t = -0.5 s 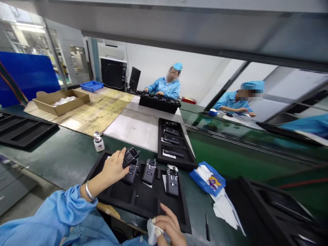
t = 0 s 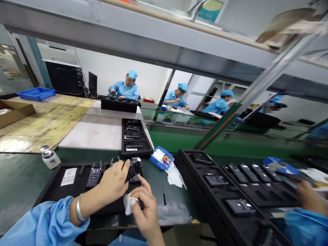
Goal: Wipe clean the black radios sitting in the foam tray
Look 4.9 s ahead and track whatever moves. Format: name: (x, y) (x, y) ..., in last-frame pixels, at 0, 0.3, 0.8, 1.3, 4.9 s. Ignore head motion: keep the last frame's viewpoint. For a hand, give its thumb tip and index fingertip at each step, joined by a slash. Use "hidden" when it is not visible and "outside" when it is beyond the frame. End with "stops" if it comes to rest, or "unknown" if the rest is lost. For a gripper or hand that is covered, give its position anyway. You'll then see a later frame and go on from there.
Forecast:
black radio: (133, 169) (147, 171) (154, 171) (150, 168) (72, 173)
white wiping cloth: (129, 203) (143, 204) (150, 203) (147, 200) (93, 233)
left hand: (125, 178)/(130, 161) (137, 181)/(145, 164) (145, 179)/(153, 165) (141, 176)/(148, 162) (95, 227)/(96, 231)
right hand: (133, 200)/(131, 205) (148, 199)/(145, 204) (155, 197)/(152, 201) (150, 194)/(149, 198) (151, 211)/(151, 209)

